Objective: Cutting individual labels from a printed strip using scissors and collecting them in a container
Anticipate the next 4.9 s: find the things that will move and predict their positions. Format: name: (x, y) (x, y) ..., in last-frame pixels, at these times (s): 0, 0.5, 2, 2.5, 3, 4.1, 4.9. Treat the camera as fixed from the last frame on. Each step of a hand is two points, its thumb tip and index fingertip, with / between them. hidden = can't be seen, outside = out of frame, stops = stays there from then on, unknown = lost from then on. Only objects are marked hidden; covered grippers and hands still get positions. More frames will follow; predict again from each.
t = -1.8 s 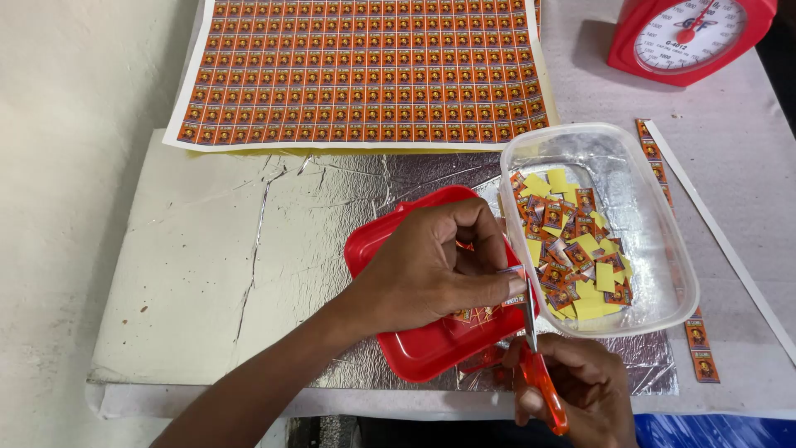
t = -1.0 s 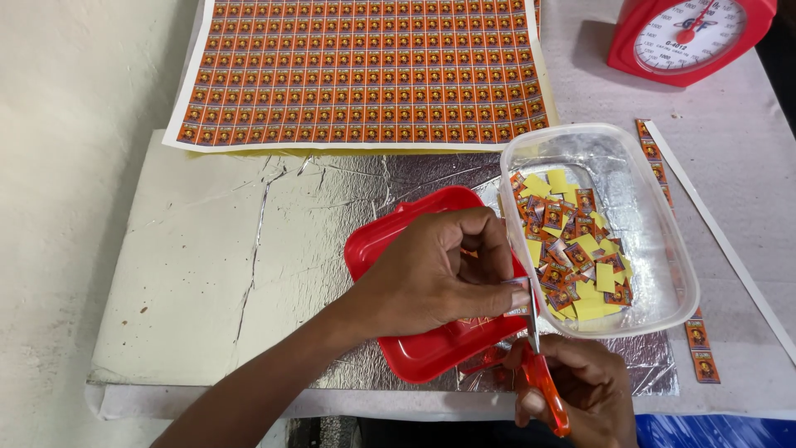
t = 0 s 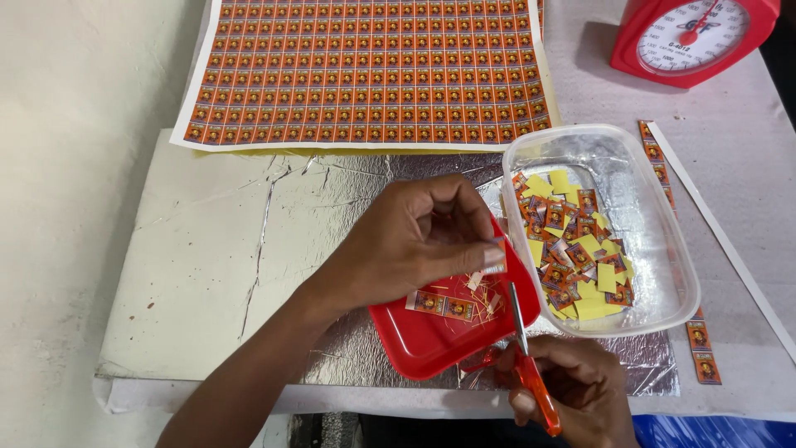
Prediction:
orange-handled scissors: (524, 357) (502, 368) (523, 366) (521, 364) stops
small orange printed label: (494, 256) (525, 241) hidden hidden hidden hidden hidden
short label strip with white end: (430, 302) (430, 302) (430, 302) (448, 289) (476, 268) (475, 277) (469, 289)
small orange printed label: (460, 310) (460, 310) (460, 310) (460, 316) (515, 243) (503, 273) (503, 282)
left hand: (499, 261)/(487, 244) (541, 236)/(550, 226) (444, 291)/(455, 279) (443, 305)/(446, 309) (500, 258)/(505, 248) (479, 289)/(516, 270) (483, 303)/(518, 278)
right hand: (512, 396)/(509, 360) (493, 410)/(494, 361) (509, 407)/(507, 360) (504, 404)/(502, 368) (508, 397)/(503, 359) (515, 403)/(496, 368) (513, 401)/(504, 369)

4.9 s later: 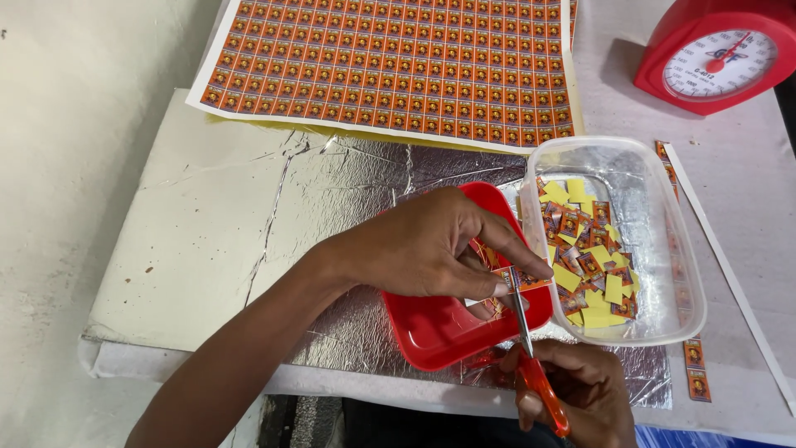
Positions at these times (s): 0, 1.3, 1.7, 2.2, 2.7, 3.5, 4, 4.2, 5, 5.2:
orange-handled scissors: (529, 357) (531, 359) (529, 359) (529, 359) (529, 360) (540, 363) (560, 353) (563, 354) (550, 353) (550, 353)
short label strip with white end: (498, 281) (503, 292) (502, 292) (503, 296) (504, 299) (488, 277) hidden hidden hidden hidden
small orange printed label: (532, 277) (538, 288) (537, 290) (540, 294) (540, 297) (530, 258) (539, 275) (546, 272) (539, 280) (539, 280)
left hand: (511, 296)/(547, 275) (511, 311)/(555, 286) (512, 309)/(551, 288) (511, 316)/(554, 293) (512, 319)/(553, 297) (513, 266)/(537, 256) (534, 289)/(549, 252) (540, 281)/(552, 267) (535, 295)/(554, 273) (535, 295)/(554, 273)
right hand: (518, 399)/(508, 367) (519, 396)/(508, 370) (516, 397)/(506, 370) (517, 398)/(508, 369) (516, 399)/(506, 373) (534, 404)/(524, 365) (546, 391)/(530, 361) (552, 393)/(526, 354) (534, 390)/(518, 358) (531, 389)/(519, 358)

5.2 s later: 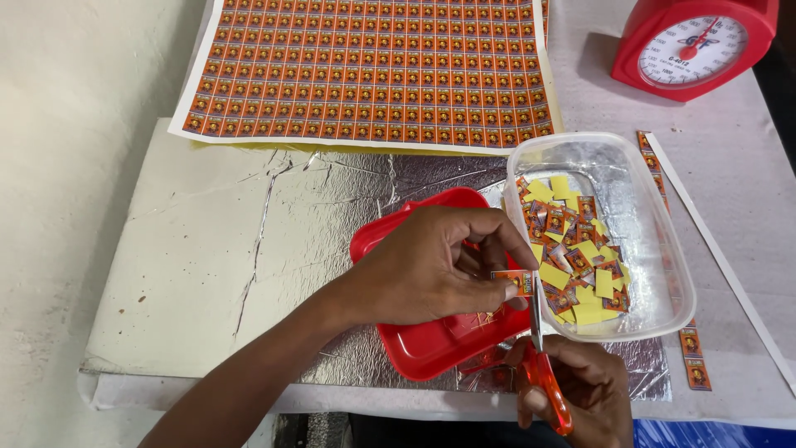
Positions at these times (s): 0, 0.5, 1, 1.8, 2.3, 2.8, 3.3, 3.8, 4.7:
small orange printed label: (515, 284) (515, 283) (515, 281) (515, 284) (515, 295) (511, 297) (503, 262) (509, 261) (517, 280)
left hand: (513, 299)/(529, 276) (517, 300)/(528, 272) (512, 296)/(522, 267) (516, 295)/(512, 274) (518, 308)/(510, 287) (515, 309)/(507, 287) (498, 270)/(527, 251) (513, 272)/(508, 245) (520, 288)/(507, 264)

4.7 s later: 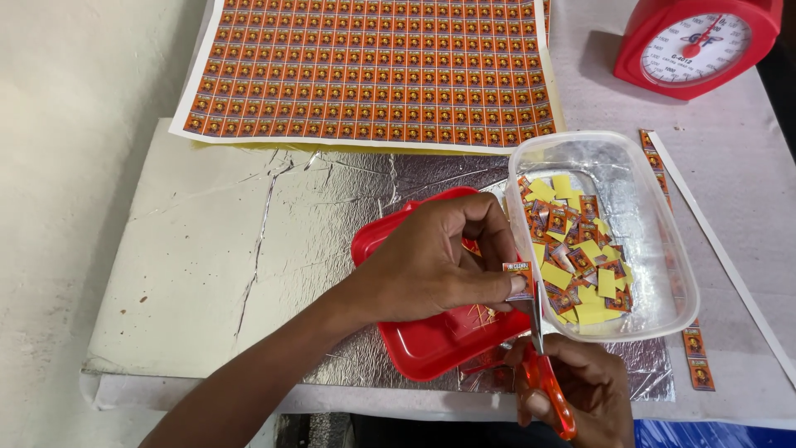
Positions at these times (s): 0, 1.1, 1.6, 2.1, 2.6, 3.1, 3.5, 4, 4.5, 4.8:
short label strip with white end: (471, 246) (472, 248) (472, 248) (479, 257) stops
small orange printed label: (519, 280) (520, 281) (519, 281) (524, 294) (525, 295) (524, 301) (503, 255) (512, 268) (527, 279) (528, 284)
left hand: (522, 288)/(508, 264) (523, 290)/(507, 265) (524, 291)/(509, 264) (525, 307)/(515, 277) (525, 307)/(512, 279) (527, 311)/(514, 286) (505, 261)/(526, 233) (517, 276)/(529, 252) (534, 289)/(531, 270) (536, 295)/(520, 274)
right hand: (525, 397)/(509, 361) (522, 393)/(510, 361) (519, 391)/(508, 362) (523, 392)/(511, 361) (522, 390)/(511, 358) (521, 390)/(510, 362) (519, 393)/(514, 367) (526, 391)/(513, 362) (528, 393)/(521, 352) (527, 391)/(521, 349)

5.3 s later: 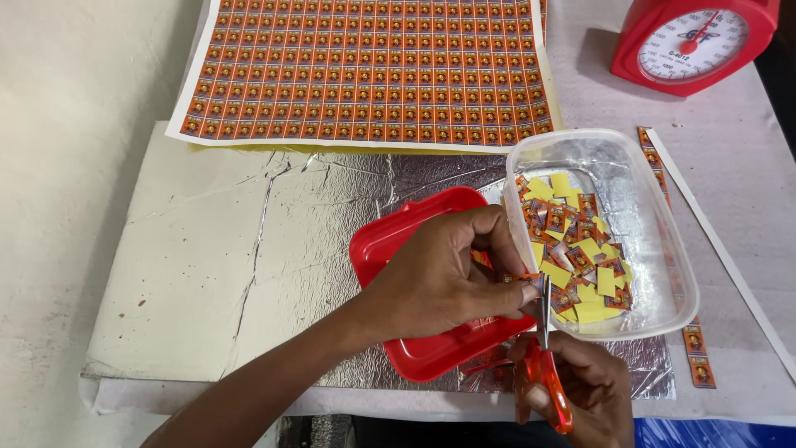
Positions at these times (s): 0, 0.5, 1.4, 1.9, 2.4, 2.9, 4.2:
small orange printed label: (529, 286) (525, 285) (520, 291) (509, 299) (505, 274) (517, 260) (520, 280)
left hand: (533, 298)/(512, 276) (533, 296)/(510, 274) (532, 303)/(522, 281) (513, 293)/(508, 267) (499, 265)/(527, 250) (517, 267)/(527, 243) (524, 286)/(516, 263)

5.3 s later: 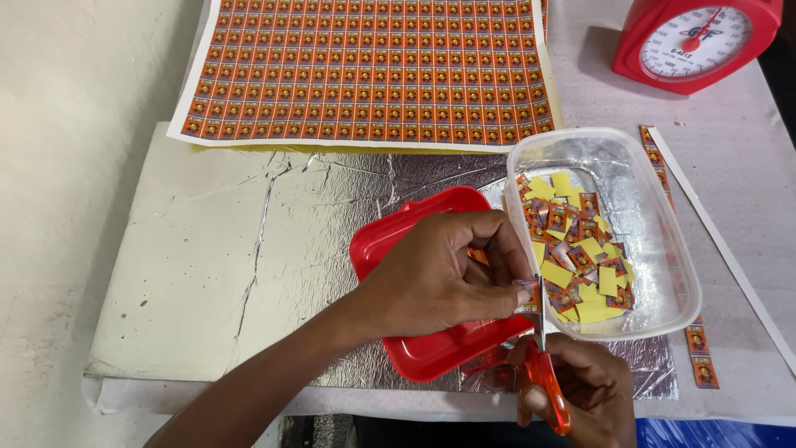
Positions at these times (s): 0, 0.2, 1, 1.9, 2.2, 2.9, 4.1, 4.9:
orange-handled scissors: (541, 353) (541, 352) (537, 353) (512, 377) (516, 378) (524, 376) stops
short label strip with white end: (478, 255) (478, 254) hidden hidden hidden hidden (415, 272) (414, 277)
small orange printed label: (526, 295) (526, 295) (511, 282) (560, 242) hidden hidden hidden hidden
left hand: (525, 303)/(521, 281) (526, 302)/(521, 280) (518, 288)/(505, 271) (560, 245)/(574, 233) (606, 249)/(622, 243) (375, 286)/(412, 275) (395, 279)/(428, 259) (381, 274)/(412, 268)
right hand: (524, 389)/(509, 360) (523, 391)/(511, 361) (520, 392)/(513, 367) (499, 419)/(488, 373) (506, 421)/(499, 371) (511, 420)/(506, 370) stops

